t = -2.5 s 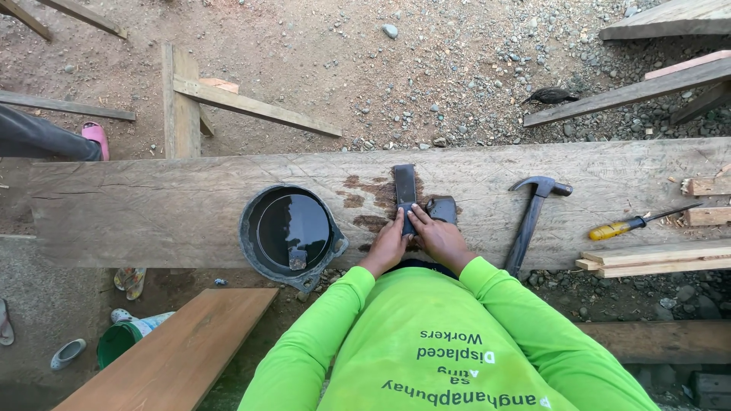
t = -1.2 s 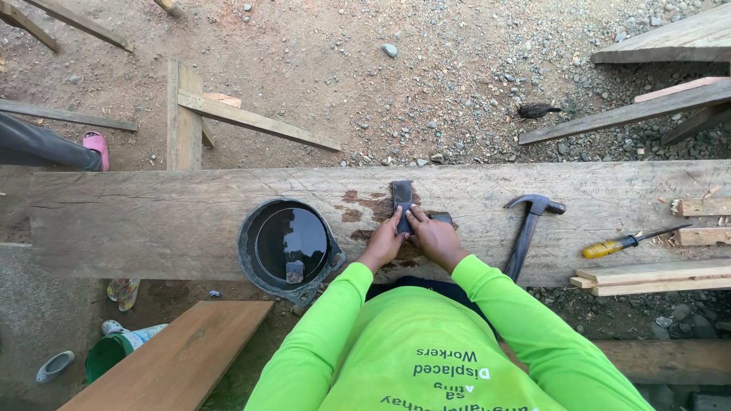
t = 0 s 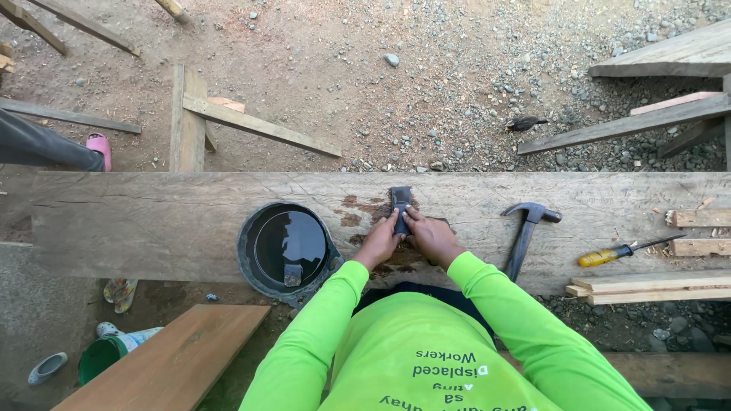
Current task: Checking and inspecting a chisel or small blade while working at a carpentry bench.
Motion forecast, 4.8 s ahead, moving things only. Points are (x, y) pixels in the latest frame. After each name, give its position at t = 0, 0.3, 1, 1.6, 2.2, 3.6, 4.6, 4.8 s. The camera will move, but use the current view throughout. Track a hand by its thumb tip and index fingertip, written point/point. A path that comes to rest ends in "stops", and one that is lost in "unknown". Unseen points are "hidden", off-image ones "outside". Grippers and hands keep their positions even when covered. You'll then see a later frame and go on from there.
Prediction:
flat steel plane blade: (401, 221) (401, 220) (403, 227) (403, 219) (405, 234) (402, 226) (403, 253) (403, 232)
left hand: (404, 235)/(397, 205) (400, 240)/(398, 212) (399, 240)/(398, 218) (398, 233)/(398, 212) (394, 244)/(401, 226) (393, 236)/(398, 219) (402, 268)/(401, 243) (391, 243)/(398, 225)
right hand: (410, 236)/(404, 213) (409, 232)/(404, 213) (412, 241)/(404, 218) (410, 236)/(404, 213) (413, 252)/(409, 226) (412, 243)/(406, 218) (409, 271)/(405, 245) (412, 249)/(407, 225)

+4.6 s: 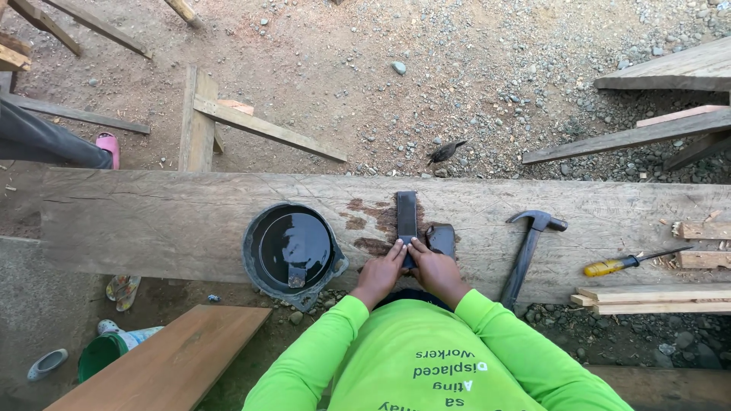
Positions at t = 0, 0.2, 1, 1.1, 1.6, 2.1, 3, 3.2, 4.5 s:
flat steel plane blade: (408, 253) (408, 233) (408, 225) (407, 239) (405, 230) (404, 232) (404, 246) (403, 247) (407, 232)
left hand: (406, 268)/(406, 244) (396, 243)/(404, 225) (400, 237)/(403, 218) (395, 247)/(403, 230) (395, 240)/(401, 224) (388, 242)/(398, 227) (399, 261)/(399, 240) (391, 260)/(399, 242) (398, 245)/(402, 229)
right hand: (413, 271)/(409, 245) (416, 249)/(413, 225) (416, 243)/(410, 218) (416, 256)/(411, 231) (412, 248)/(407, 225) (412, 251)/(407, 227) (411, 265)/(407, 239) (411, 268)/(406, 241) (415, 252)/(409, 228)

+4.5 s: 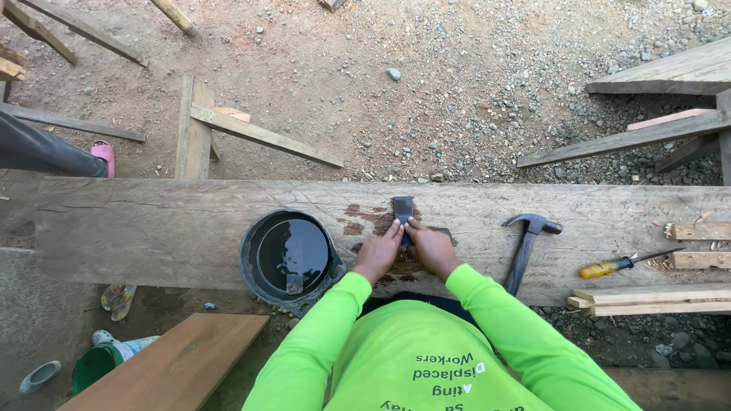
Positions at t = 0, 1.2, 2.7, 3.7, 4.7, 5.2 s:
flat steel plane blade: (405, 232) (407, 232) (409, 254) (404, 228) (402, 250) (404, 251)
left hand: (397, 246)/(400, 229) (398, 244)/(402, 228) (395, 263)/(403, 249) (399, 241)/(398, 226) (396, 264)/(398, 245) (393, 264)/(398, 248)
right hand: (414, 252)/(408, 228) (413, 251)/(410, 230) (419, 271)/(412, 249) (412, 245)/(406, 221) (408, 273)/(406, 245) (412, 271)/(409, 243)

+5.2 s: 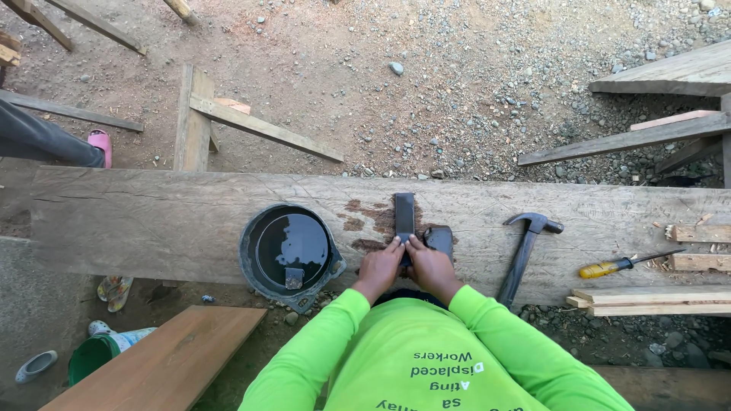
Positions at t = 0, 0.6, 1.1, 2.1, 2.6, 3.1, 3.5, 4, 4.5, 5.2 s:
flat steel plane blade: (405, 250) (406, 254) (409, 237) (406, 239) (405, 254) (407, 257) (407, 231) (406, 232) (406, 245) (406, 234)
left hand: (394, 263)/(400, 247) (396, 265)/(400, 247) (397, 248)/(403, 233) (391, 243)/(399, 234) (394, 262)/(399, 248) (394, 265)/(402, 251) (395, 237)/(401, 230) (393, 239)/(400, 232) (391, 253)/(400, 241) (392, 240)/(399, 233)
right hand: (414, 270)/(411, 243) (412, 270)/(410, 244) (417, 252)/(412, 229) (413, 255)/(408, 232) (412, 274)/(409, 248) (413, 277)/(410, 249) (413, 246)/(409, 223) (414, 252)/(411, 228) (415, 263)/(410, 240) (415, 250)/(409, 230)

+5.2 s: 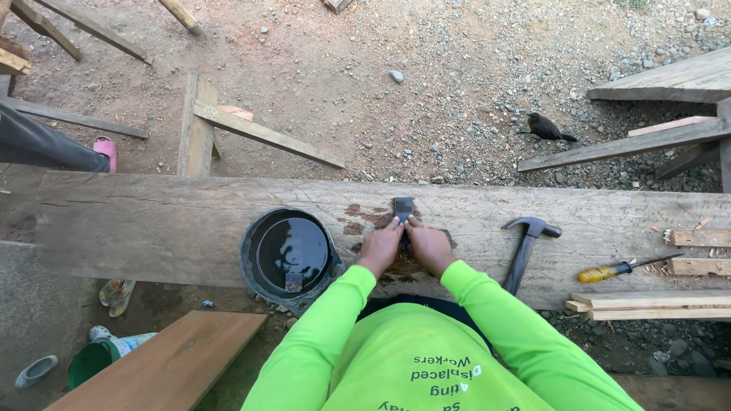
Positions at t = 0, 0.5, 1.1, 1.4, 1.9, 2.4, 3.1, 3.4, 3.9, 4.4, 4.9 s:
flat steel plane blade: (405, 229) (403, 239) (405, 240) (406, 232) (407, 222) (408, 232) (409, 224) (409, 252) (408, 239) (406, 228) (405, 230)
left hand: (392, 235)/(398, 229) (391, 247)/(398, 236) (392, 249)/(399, 238) (393, 237)/(400, 230) (396, 228)/(400, 224) (395, 236)/(401, 230) (396, 232)/(400, 226) (396, 260)/(402, 248) (394, 244)/(401, 236) (398, 231)/(400, 229) (392, 236)/(397, 232)
right hand: (414, 245)/(409, 225) (414, 253)/(407, 234) (414, 261)/(409, 237) (413, 246)/(408, 223) (415, 237)/(410, 215) (416, 247)/(411, 225) (416, 236)/(410, 219) (417, 269)/(413, 244) (421, 249)/(412, 231) (415, 242)/(409, 222) (415, 247)/(408, 226)

